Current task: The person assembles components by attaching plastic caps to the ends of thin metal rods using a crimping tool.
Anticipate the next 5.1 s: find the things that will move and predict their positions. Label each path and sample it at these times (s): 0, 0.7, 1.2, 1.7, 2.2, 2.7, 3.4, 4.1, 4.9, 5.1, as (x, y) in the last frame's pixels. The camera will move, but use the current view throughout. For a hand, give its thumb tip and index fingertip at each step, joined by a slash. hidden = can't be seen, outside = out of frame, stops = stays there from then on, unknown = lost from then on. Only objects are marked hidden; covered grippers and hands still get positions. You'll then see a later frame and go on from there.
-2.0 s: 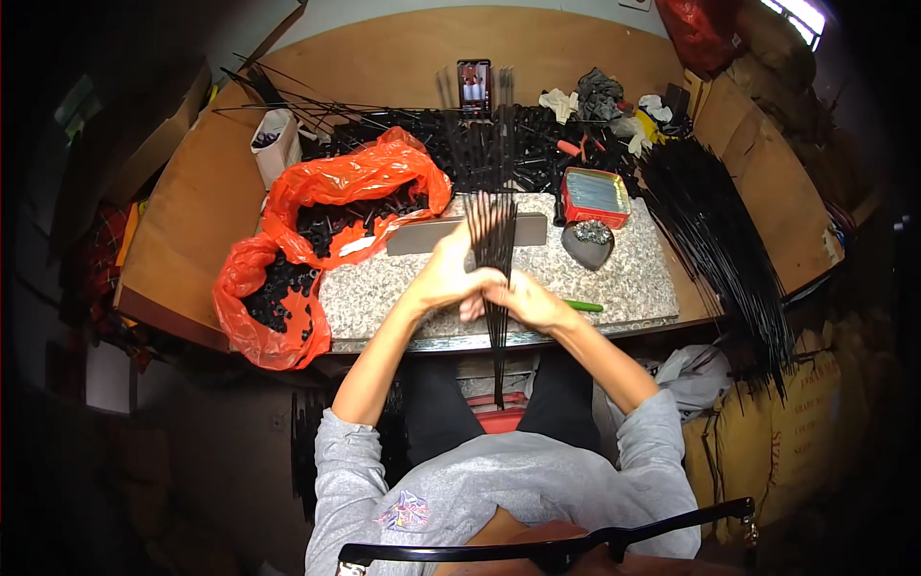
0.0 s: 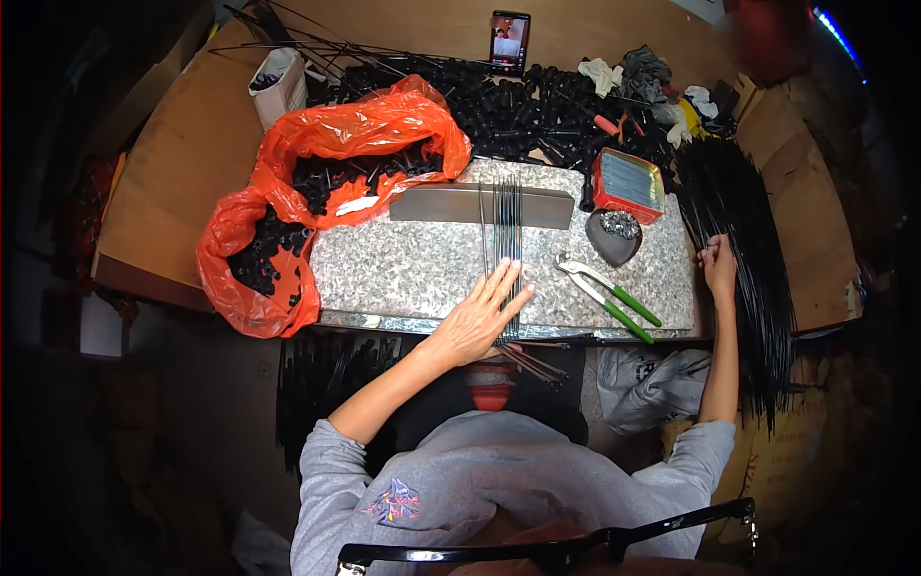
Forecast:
green-handled pliers: (604, 295) (604, 295) (593, 285) (601, 273) (511, 249) (509, 242) (510, 241) (524, 238) (553, 258) (590, 284)
right hand: (703, 249)/(707, 241) (483, 224)/(500, 218) (615, 318)/(623, 280) (621, 306)/(621, 294) (523, 266)/(493, 269) (518, 255)/(483, 263) (523, 252)/(485, 262) (538, 241)/(505, 258) (571, 278)/(537, 283) (598, 313)/(585, 300)

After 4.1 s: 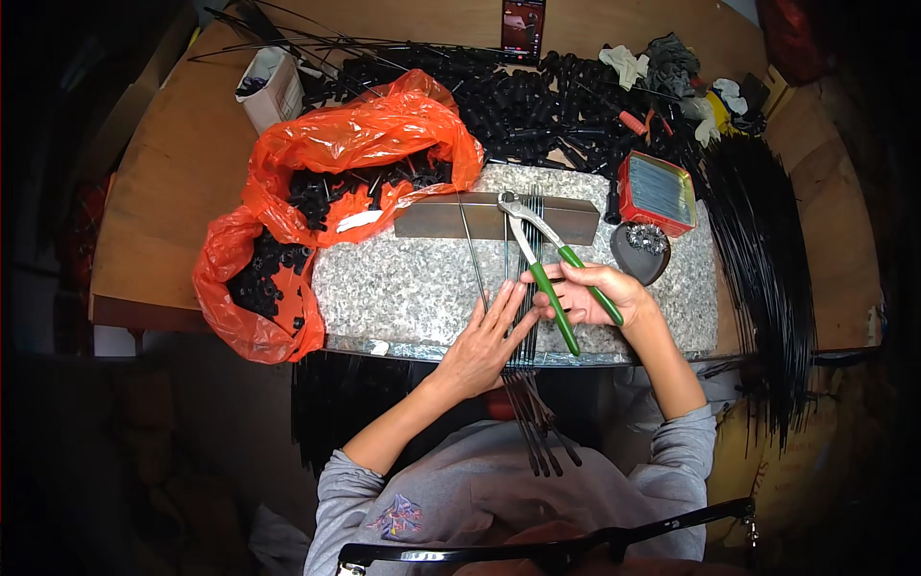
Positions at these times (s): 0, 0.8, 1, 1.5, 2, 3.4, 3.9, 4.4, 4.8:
green-handled pliers: (548, 262) (580, 290) (618, 311) (627, 318) stops
thin silver wire: hidden hidden hidden hidden hidden (570, 182) (554, 197) stops
left hand: (522, 365)/(536, 309) (519, 363)/(539, 307) (508, 356)/(539, 306) (511, 355)/(545, 315) (512, 365)/(549, 310) (520, 361)/(542, 301) (507, 352)/(542, 310) (509, 349)/(547, 301) (525, 373)/(549, 297)
right hand: (563, 262)/(526, 277) (599, 309)/(560, 308) (623, 339)/(611, 322) (648, 298)/(655, 280) (667, 193)/(670, 188) (593, 192)/(587, 184) (584, 203)/(574, 195) (583, 204)/(573, 197) unknown

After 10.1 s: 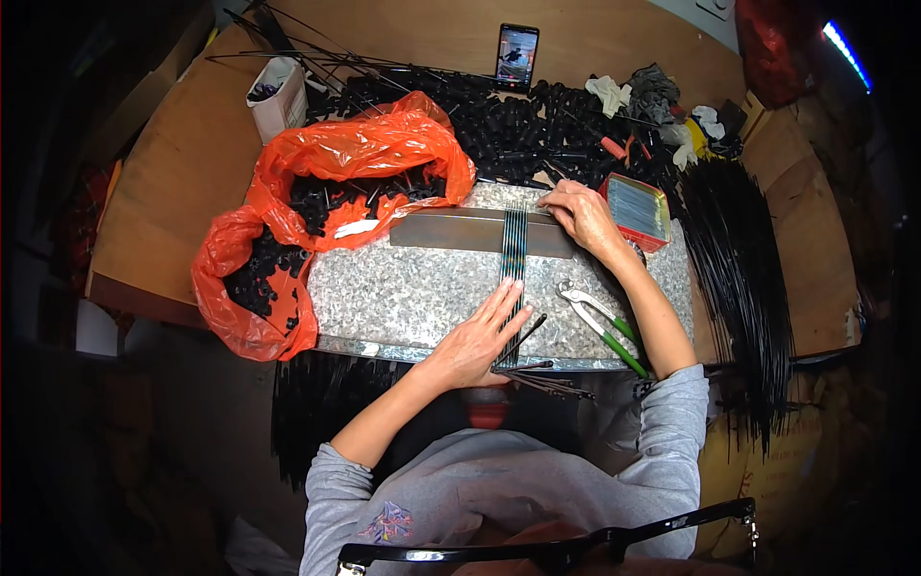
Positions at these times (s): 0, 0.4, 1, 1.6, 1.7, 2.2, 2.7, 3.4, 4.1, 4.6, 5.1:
bundle of black metal rods: (511, 311) (510, 311) (510, 311) (506, 312) (509, 314) (511, 320) (512, 325) (522, 329) (514, 335) stops
thin silver wire: hidden hidden hidden hidden hidden hidden hidden hidden (567, 315) (558, 323) (550, 326)
right hand: (554, 208)/(547, 202) (550, 207)/(541, 200) (548, 205)/(534, 194) (541, 377)/(516, 332) (514, 394)/(506, 352) (511, 372)/(505, 360) (513, 379)/(513, 366) (642, 213)/(642, 212) (616, 331)/(602, 316) (604, 334)/(589, 324) (602, 338)/(588, 325)

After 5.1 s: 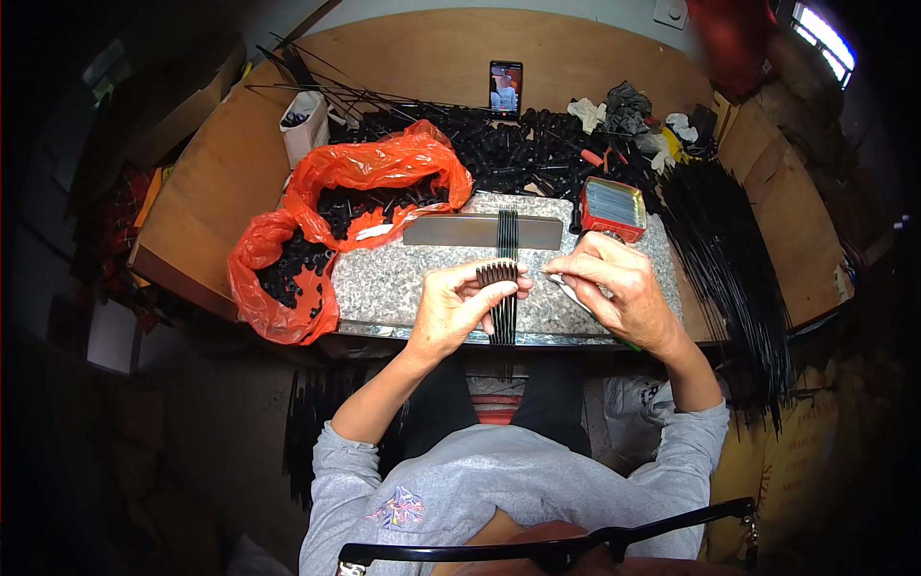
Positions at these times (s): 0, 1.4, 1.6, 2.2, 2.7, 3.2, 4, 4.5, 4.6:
bundle of black metal rods: (504, 292) (510, 298) (512, 298) (508, 312) (643, 441) (546, 342) (551, 341) (528, 352) (523, 349)
left hand: (508, 284)/(519, 266) (520, 283)/(542, 280) (523, 284)/(544, 280) (509, 354)/(527, 314) (564, 397)/(592, 386) (635, 368)/(629, 361) (475, 417)/(476, 412) (493, 321)/(496, 291) (517, 290)/(538, 265)
right hand: (574, 281)/(557, 264) (575, 275)/(574, 259) (562, 275)/(566, 252) (518, 364)/(509, 351) (645, 485)/(630, 470) (531, 378)/(524, 327) (532, 347)/(526, 346) (509, 364)/(502, 366) (505, 372)/(496, 369)

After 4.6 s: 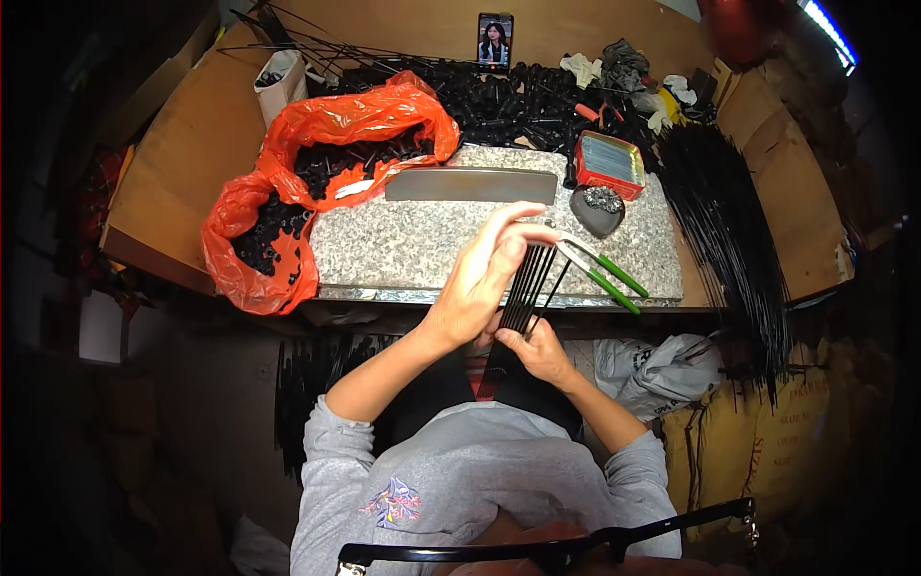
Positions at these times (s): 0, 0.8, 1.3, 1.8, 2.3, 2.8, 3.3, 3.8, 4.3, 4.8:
bundle of black metal rods: (518, 310) (498, 395) (498, 393) (496, 386) (498, 386) (496, 391) (494, 403) stops
left hand: (514, 242)/(536, 216) (451, 298)/(457, 285) (480, 293)/(492, 289) (472, 288)/(475, 287) (369, 184)/(368, 188) (365, 173)/(362, 164) (462, 273)/(472, 276) (470, 279)/(477, 262) stops
right hand: (497, 335)/(487, 331) (496, 309)/(483, 315) (490, 313)/(482, 313) (488, 304)/(480, 300) (491, 308)/(487, 304) (493, 306)/(488, 304) (496, 312)/(485, 308) (492, 313)/(479, 307) stops

